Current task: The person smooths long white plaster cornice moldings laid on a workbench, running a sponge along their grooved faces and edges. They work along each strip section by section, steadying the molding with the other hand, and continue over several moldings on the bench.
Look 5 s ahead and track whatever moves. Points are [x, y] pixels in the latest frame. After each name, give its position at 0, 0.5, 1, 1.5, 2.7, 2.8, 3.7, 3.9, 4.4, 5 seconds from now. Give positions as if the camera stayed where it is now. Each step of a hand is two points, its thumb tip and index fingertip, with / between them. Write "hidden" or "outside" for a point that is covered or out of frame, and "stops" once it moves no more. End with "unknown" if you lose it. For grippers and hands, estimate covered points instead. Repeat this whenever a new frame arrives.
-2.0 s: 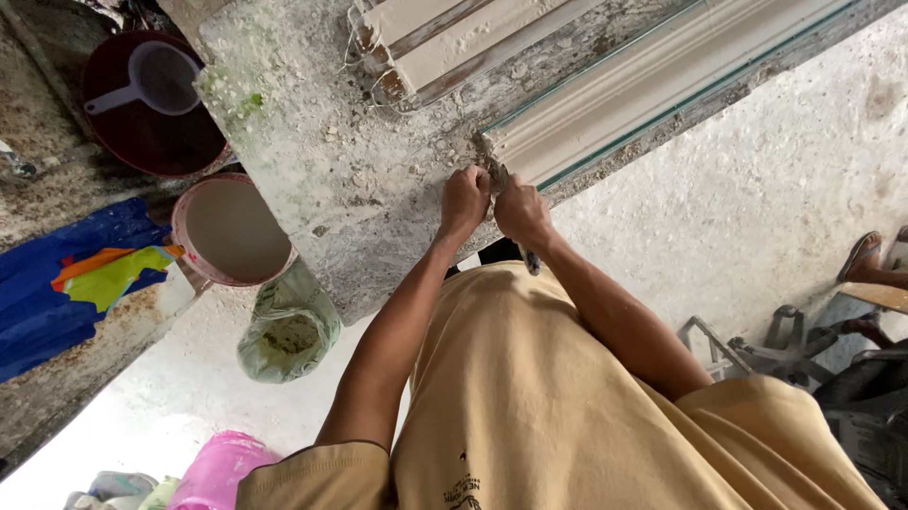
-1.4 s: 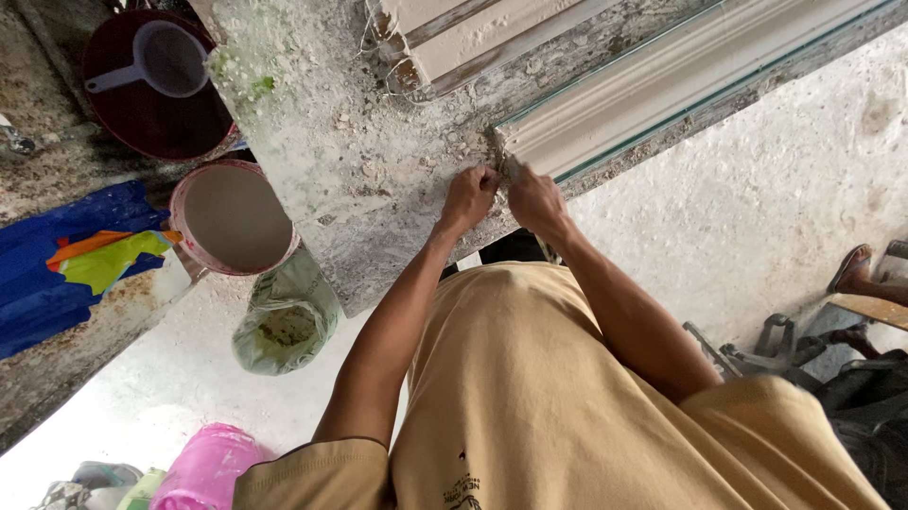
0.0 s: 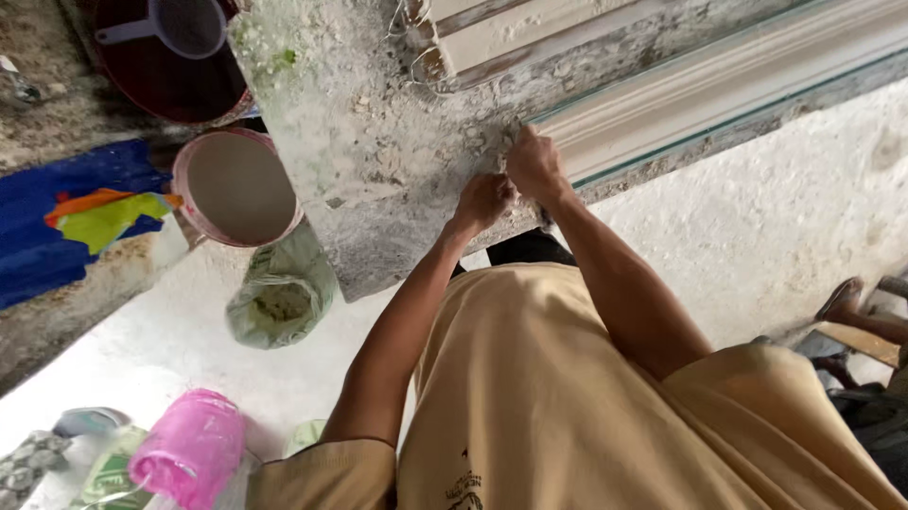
metal putty knife with dark handle: [535, 184] [553, 159] [522, 253] [510, 241] [459, 154] [463, 148] [433, 188] [408, 153] [459, 195] [606, 74]
left hand: [519, 184]/[511, 194] [516, 187]/[511, 189] [527, 156]/[515, 158] [522, 131]/[526, 134] [424, 146]/[433, 124] [417, 168]/[423, 146] [381, 191]/[374, 166] [375, 190]/[364, 165] [383, 180]/[371, 158] [473, 125]/[437, 80]
right hand: [514, 150]/[517, 149] [535, 152]/[533, 152] [516, 271]/[525, 238] [506, 252]/[509, 218] [464, 187]/[461, 157] [471, 187]/[465, 157] [438, 215]/[431, 183] [416, 183]/[409, 151] [458, 209]/[454, 178] [637, 76]/[588, 73]

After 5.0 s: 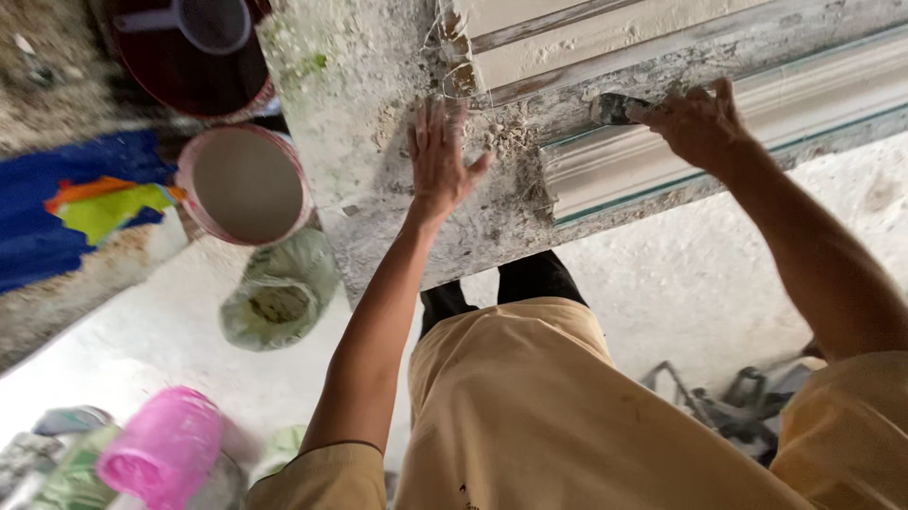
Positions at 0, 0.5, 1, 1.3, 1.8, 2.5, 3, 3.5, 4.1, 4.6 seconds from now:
metal putty knife with dark handle: [624, 109] [639, 87] [618, 102] [493, 163] [483, 133] [513, 152] [550, 189] [567, 237] [418, 269] [375, 230]
left hand: [489, 148]/[456, 100] [479, 140]/[446, 104] [475, 136]/[445, 102] [470, 139]/[449, 108] [481, 156]/[477, 135] [473, 181]/[462, 139] [490, 205]/[489, 155] [503, 210]/[499, 185] [306, 283]/[295, 281] [333, 249]/[343, 245]
right hand: [655, 114]/[607, 106] [648, 95]/[604, 89] [646, 109]/[600, 101] [535, 143]/[497, 154] [525, 140]/[489, 132] [545, 152]/[509, 156] [569, 202]/[548, 191] [582, 268]/[577, 246] [422, 276]/[397, 259] [397, 244]/[388, 227]

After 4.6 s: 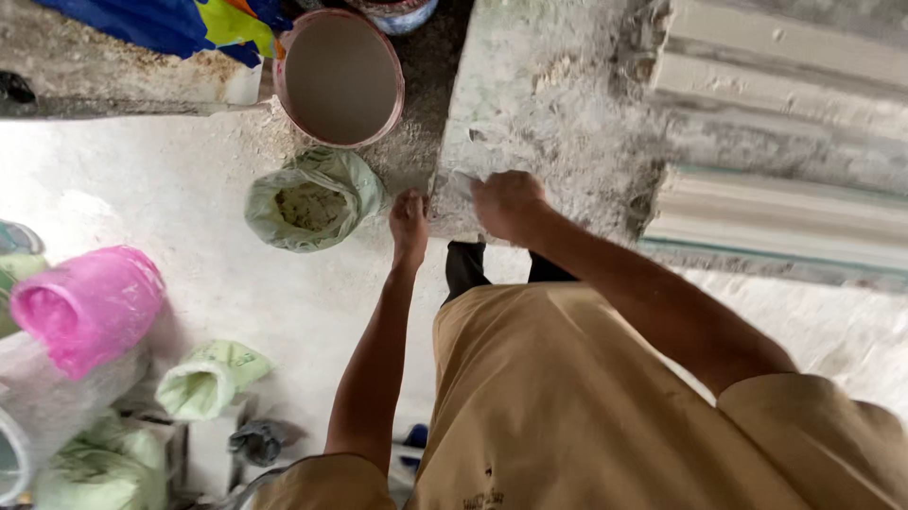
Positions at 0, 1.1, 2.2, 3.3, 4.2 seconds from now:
metal putty knife with dark handle: [467, 184] [477, 202] [597, 252] hidden outside
left hand: [416, 184]/[423, 184] [378, 210]/[362, 200] [547, 186]/[545, 161] [624, 237]/[628, 181] [808, 266]/[812, 214]
right hand: [482, 206]/[478, 187] [495, 229]/[493, 208] [617, 243]/[610, 237] unknown

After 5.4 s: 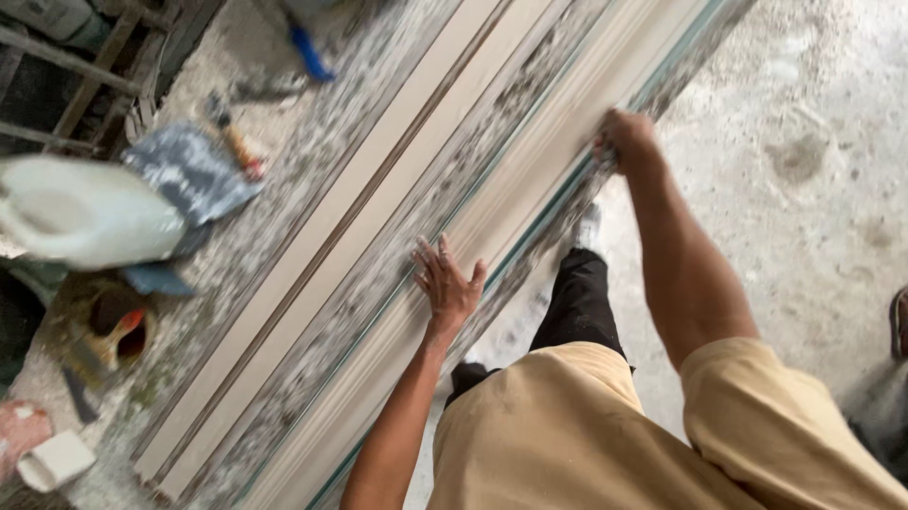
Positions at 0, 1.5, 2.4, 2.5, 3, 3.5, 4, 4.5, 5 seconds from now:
metal putty knife with dark handle: [606, 144] outside outside outside outside outside outside outside outside
left hand: [489, 255]/[437, 224] outside outside outside outside outside outside outside outside
right hand: [603, 92]/[591, 110] outside outside outside outside outside outside outside outside

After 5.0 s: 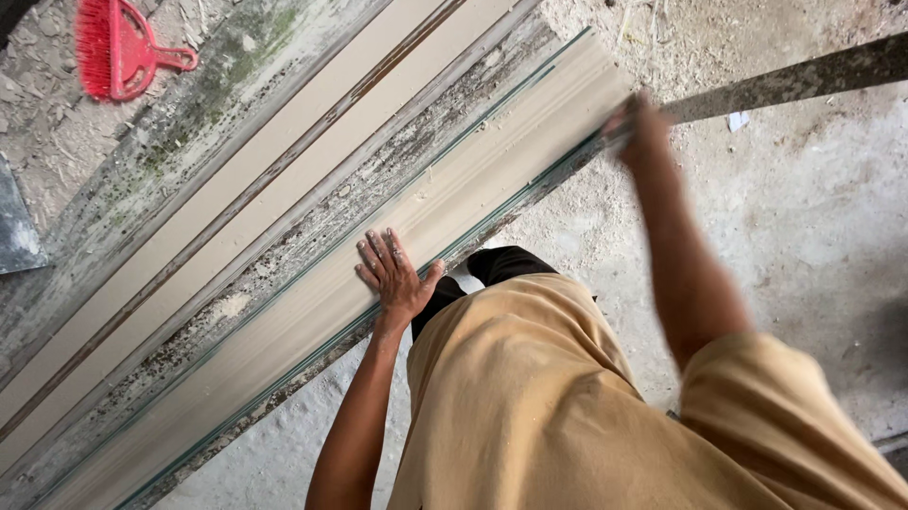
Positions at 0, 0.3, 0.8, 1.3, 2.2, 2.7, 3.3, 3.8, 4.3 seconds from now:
metal putty knife with dark handle: [620, 127] [650, 113] [550, 197] [525, 208] [581, 170] [666, 106] [548, 187] [444, 261] [525, 198]
left hand: [443, 259]/[385, 226] [446, 264]/[387, 226] [448, 269]/[391, 232] [448, 270]/[391, 234] [450, 270]/[394, 233] [451, 268]/[397, 229] [438, 261]/[395, 229] [392, 267]/[354, 247] [339, 325]/[305, 320]
right hand: [632, 88]/[616, 96] [650, 117]/[634, 101] [562, 201]/[537, 192] [554, 209]/[520, 198] [600, 167]/[569, 163] [684, 116]/[661, 110] [554, 198]/[541, 191] [462, 278]/[437, 270] [545, 209]/[531, 203]

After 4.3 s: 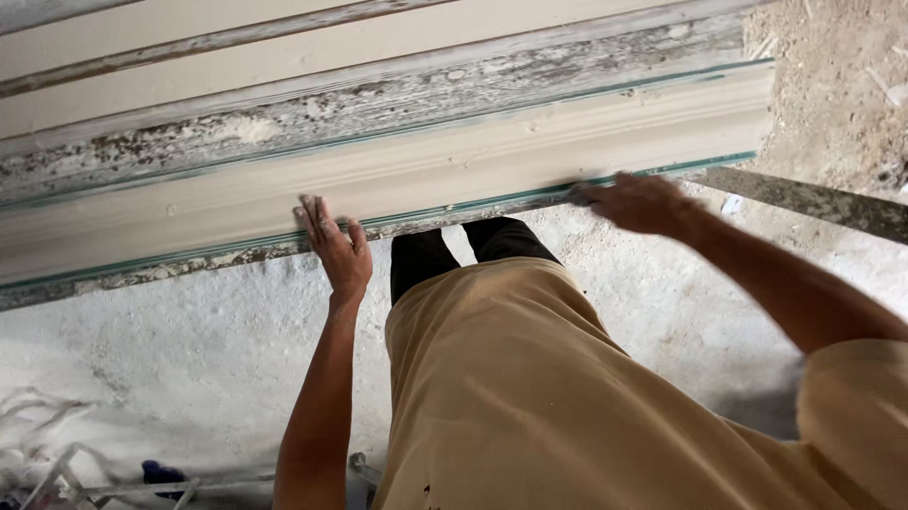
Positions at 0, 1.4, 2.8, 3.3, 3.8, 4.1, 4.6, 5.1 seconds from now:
metal putty knife with dark handle: [589, 193] [308, 228] [74, 236] outside outside outside outside [121, 267]
left hand: [349, 221]/[317, 199] [290, 239]/[270, 223] [46, 307]/[29, 291] outside outside outside outside [81, 345]/[68, 329]
right hand: [603, 213]/[589, 200] [343, 247]/[349, 242] [27, 259]/[56, 237] outside outside outside outside [79, 260]/[96, 247]

